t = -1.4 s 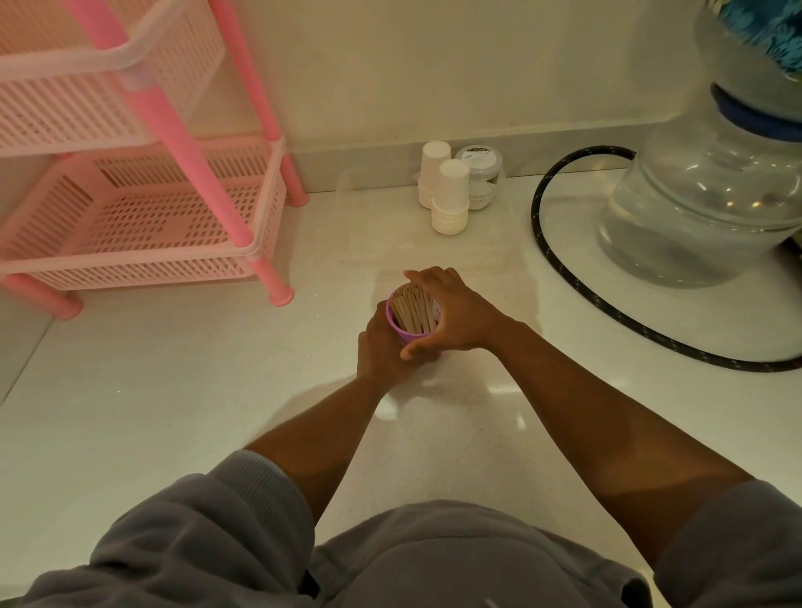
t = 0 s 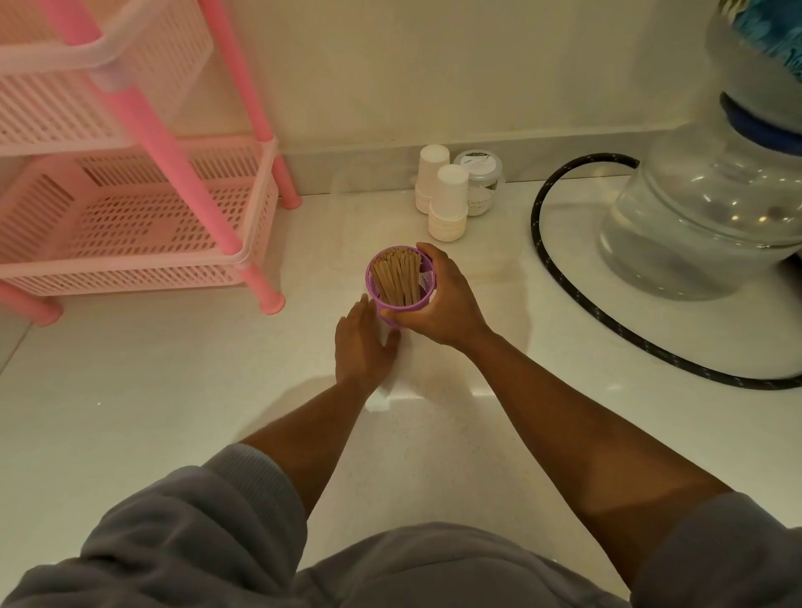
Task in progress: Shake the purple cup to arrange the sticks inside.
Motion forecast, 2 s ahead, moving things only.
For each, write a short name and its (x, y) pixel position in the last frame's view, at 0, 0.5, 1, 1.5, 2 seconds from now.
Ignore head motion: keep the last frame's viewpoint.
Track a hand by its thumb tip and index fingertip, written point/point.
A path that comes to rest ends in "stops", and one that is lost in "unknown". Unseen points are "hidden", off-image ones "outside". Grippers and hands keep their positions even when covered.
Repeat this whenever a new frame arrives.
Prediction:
purple cup with wooden sticks: (401, 281) (385, 259) (378, 211) (371, 208) (373, 214)
right hand: (380, 311)/(415, 248) (366, 287)/(402, 226) (357, 230)/(404, 184) (351, 217)/(396, 183) (351, 223)/(395, 190)

